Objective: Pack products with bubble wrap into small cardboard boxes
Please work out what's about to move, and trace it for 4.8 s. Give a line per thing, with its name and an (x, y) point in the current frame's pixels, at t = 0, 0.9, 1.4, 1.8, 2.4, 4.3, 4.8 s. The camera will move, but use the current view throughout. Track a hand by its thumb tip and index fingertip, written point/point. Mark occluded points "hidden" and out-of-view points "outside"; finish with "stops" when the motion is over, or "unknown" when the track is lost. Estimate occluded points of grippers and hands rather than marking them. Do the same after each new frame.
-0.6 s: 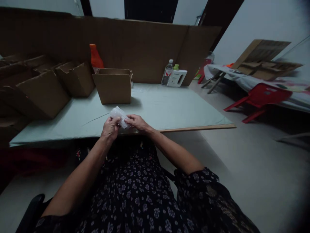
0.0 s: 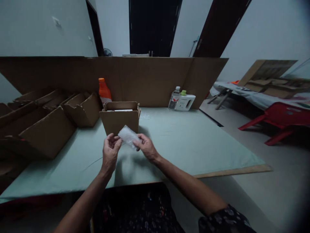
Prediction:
rolled piece of bubble wrap: (129, 137) (136, 110) (137, 111) (139, 114) (136, 114) (133, 120) hidden
small open cardboard box with white product: (121, 119) (124, 118) (122, 116) (124, 117) (124, 116) (115, 121) (186, 114)
left hand: (121, 139)/(114, 134) (115, 116)/(118, 115) stops
right hand: (133, 140)/(134, 137) (134, 105)/(134, 106) (137, 105)/(137, 106) (137, 112)/(134, 111) (138, 116)/(138, 117) (134, 137)/(136, 113) (193, 124)/(207, 115)

